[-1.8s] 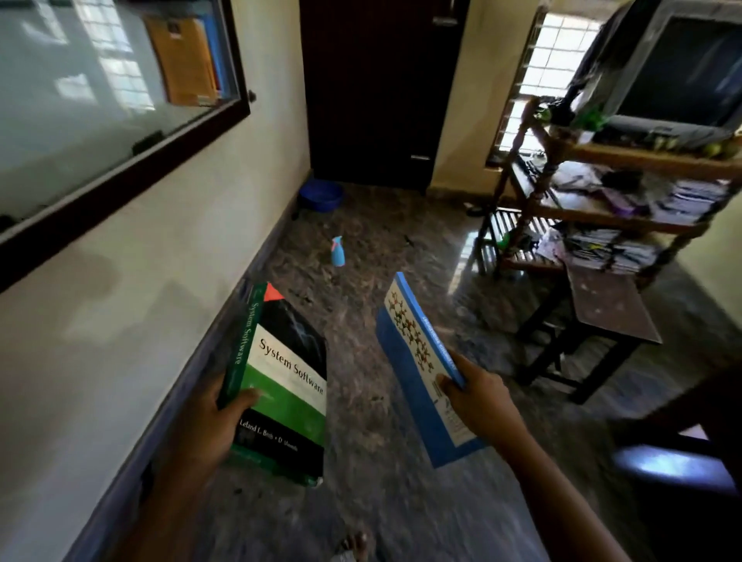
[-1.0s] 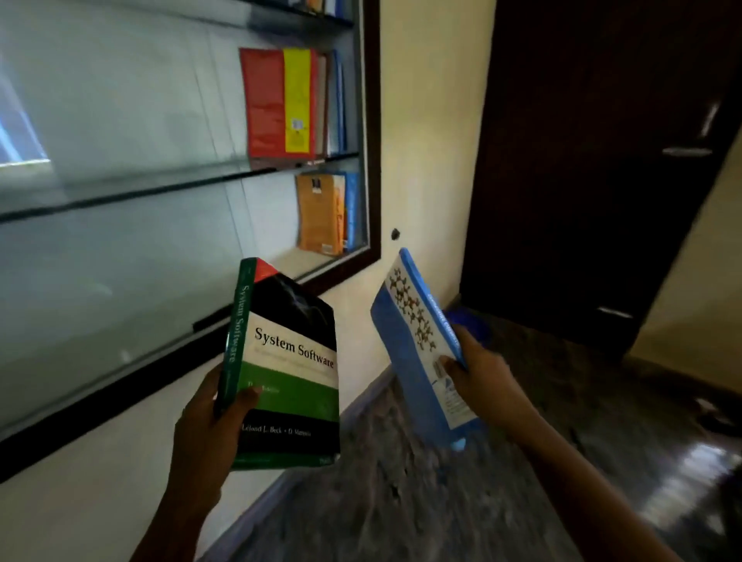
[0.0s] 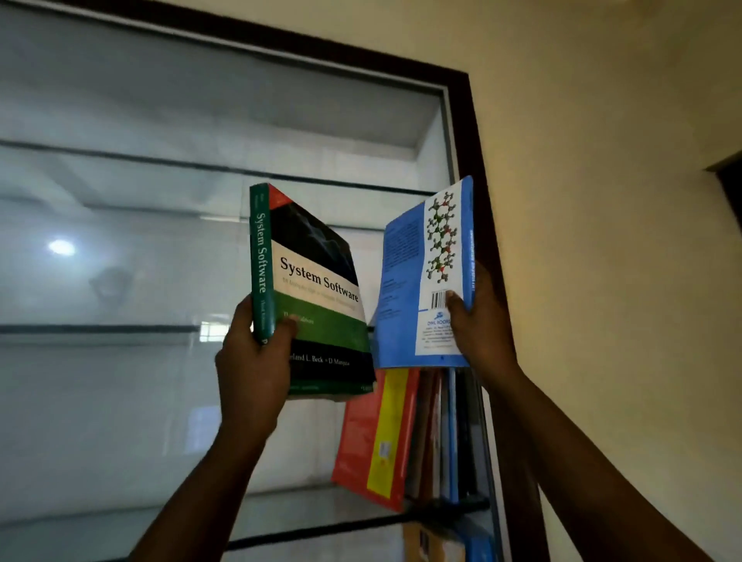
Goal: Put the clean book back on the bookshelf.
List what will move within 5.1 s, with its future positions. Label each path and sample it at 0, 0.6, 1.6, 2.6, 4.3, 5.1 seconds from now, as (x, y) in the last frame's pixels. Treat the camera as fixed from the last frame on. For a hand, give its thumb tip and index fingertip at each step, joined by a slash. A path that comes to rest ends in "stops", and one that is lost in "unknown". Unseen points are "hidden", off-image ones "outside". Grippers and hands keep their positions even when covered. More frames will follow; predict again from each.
green System Software book: (311, 295) (349, 232) (383, 273) (402, 279) hidden hidden
blue book with molecule picture: (424, 278) (400, 270) (402, 275) (413, 279) hidden hidden
left hand: (291, 309)/(277, 281) (342, 240)/(324, 222) (391, 283)/(377, 266) (377, 340)/(379, 326) unknown
right hand: (448, 284)/(466, 255) (399, 278)/(420, 259) (399, 287)/(405, 262) (422, 349)/(411, 333) unknown

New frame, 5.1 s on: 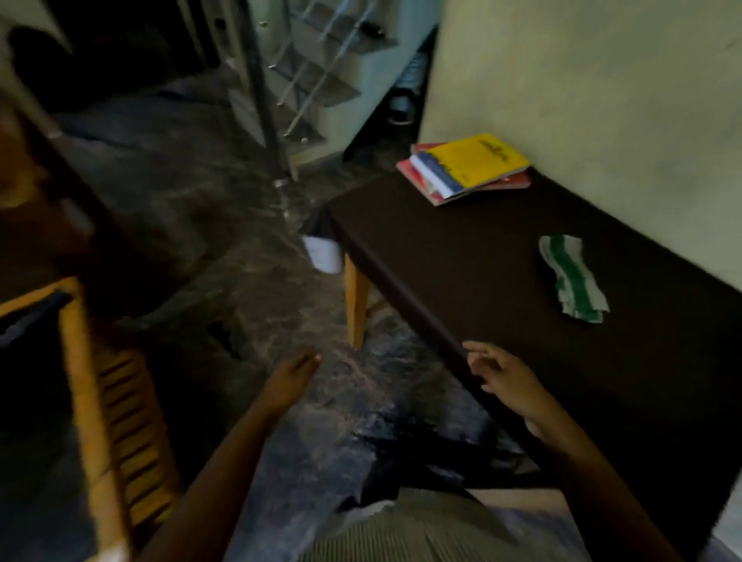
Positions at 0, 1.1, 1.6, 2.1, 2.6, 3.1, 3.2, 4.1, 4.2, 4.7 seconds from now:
yellow Code of Civil Procedure book: (471, 163) (463, 165) (464, 147) (478, 124) (477, 279) outside outside hidden hidden hidden
dark red Corporate Accounting book: (420, 172) (437, 153) (446, 147) (452, 140) (464, 211) outside outside hidden hidden hidden
left hand: (315, 363)/(322, 364) (421, 145)/(422, 153) (437, 139)/(440, 145) (436, 134)/(452, 129) (444, 202)/(468, 187) outside outside unknown
right hand: (470, 357)/(460, 347) (465, 194)/(472, 204) (428, 168)/(462, 158) (465, 148)/(492, 145) (441, 315)/(487, 326) outside outside unknown

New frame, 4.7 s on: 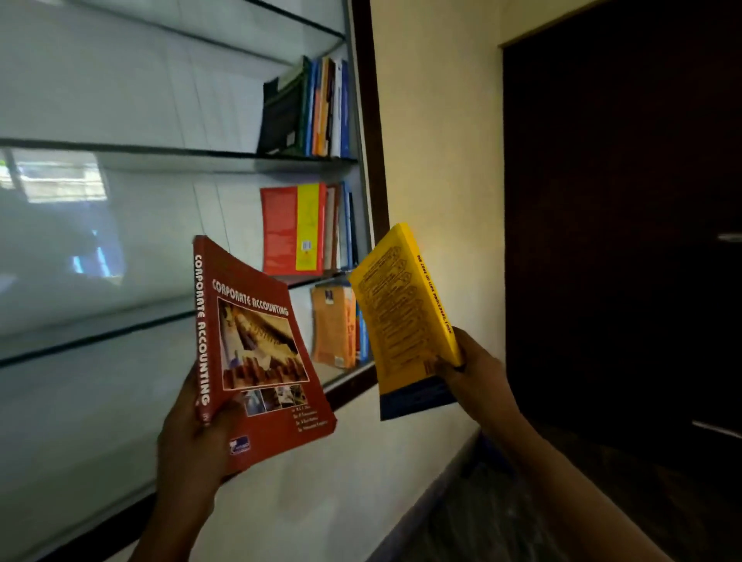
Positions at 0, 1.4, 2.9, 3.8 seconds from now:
yellow Code of Civil Procedure book: (406, 321) (300, 104) (297, 115) (297, 115)
dark red Corporate Accounting book: (257, 353) (289, 84) (291, 108) (308, 111)
left hand: (244, 387)/(224, 343) (272, 86)/(250, 55) (290, 114)/(284, 106) (295, 149)/(292, 141)
right hand: (430, 351)/(435, 324) (296, 128)/(303, 121) (281, 91)/(291, 94) (306, 154)/(300, 146)

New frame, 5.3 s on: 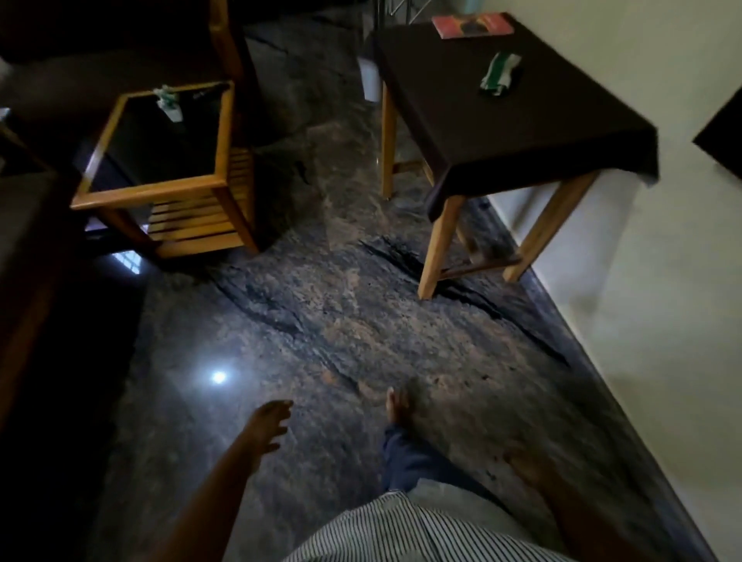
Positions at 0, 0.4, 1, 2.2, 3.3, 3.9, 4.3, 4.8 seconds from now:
coral red Managerial Economics book: (472, 26) (472, 26) (472, 26) (456, 16) (278, 177) (291, 392) outside outside
left hand: (283, 404)/(294, 405) (289, 237)/(298, 239) (310, 87)/(314, 96) (405, 34)/(411, 34) (342, 200)/(345, 212) (418, 359)/(408, 359) (544, 544)/(543, 551) unknown

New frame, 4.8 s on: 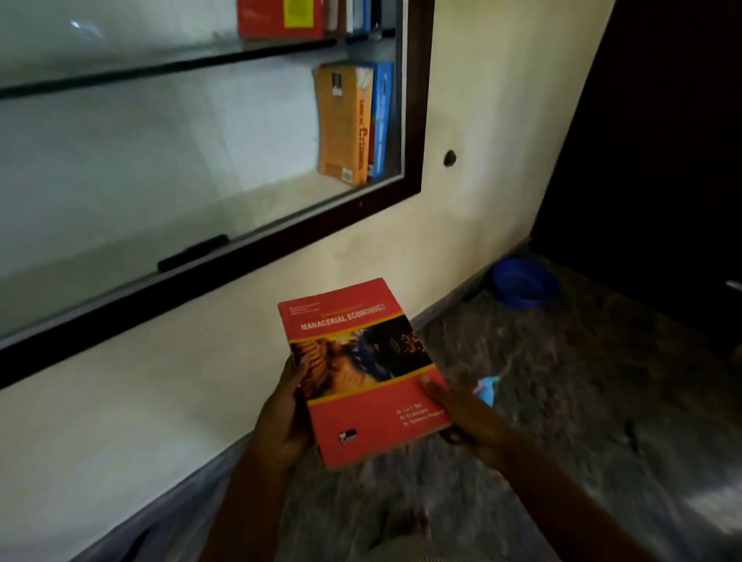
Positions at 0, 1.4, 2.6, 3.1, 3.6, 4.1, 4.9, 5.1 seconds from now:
coral red Managerial Economics book: (362, 369) outside outside outside outside outside stops
red book with yellow stripe: (282, 17) (282, 17) (282, 17) (282, 17) (282, 17) (282, 17) outside outside
left hand: (313, 354)/(333, 345) outside outside outside outside outside outside outside
right hand: (418, 379)/(426, 405) outside outside outside outside outside outside outside

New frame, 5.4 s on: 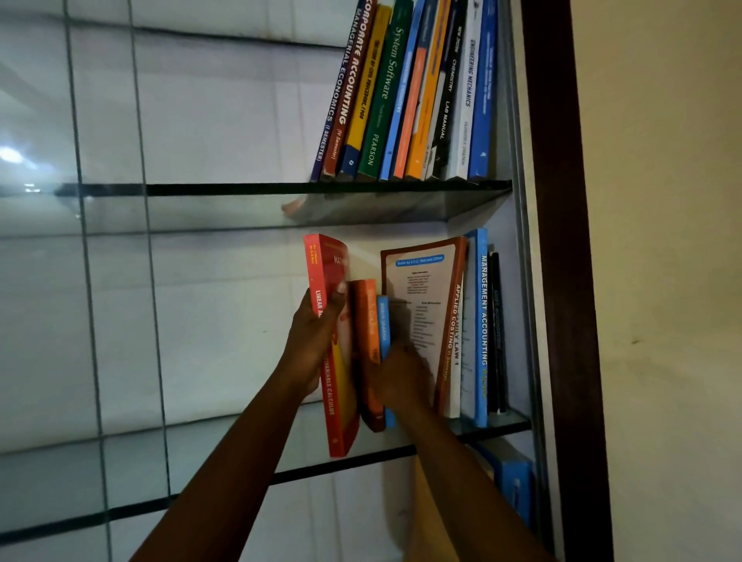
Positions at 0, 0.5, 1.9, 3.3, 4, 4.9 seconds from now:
red book with yellow stripe: (333, 344) (378, 333) (459, 334) (436, 317) stops
orange paperback: (366, 351) (465, 304) (569, 411) (336, 341) (409, 335) (364, 349)
blue Robin Sharma paperback: (385, 342) (519, 293) (644, 397) (354, 338) (344, 366) (392, 355)
left hand: (344, 288)/(339, 279) (412, 296)/(399, 280) (435, 338)/(424, 316) (371, 343)/(342, 312) (332, 342)/(338, 350) (387, 362)/(373, 337)
right hand: (363, 348)/(384, 338) (470, 307)/(487, 293) (565, 410)/(575, 377) (356, 302)/(336, 317) (381, 323)/(381, 310) (383, 317)/(385, 313)

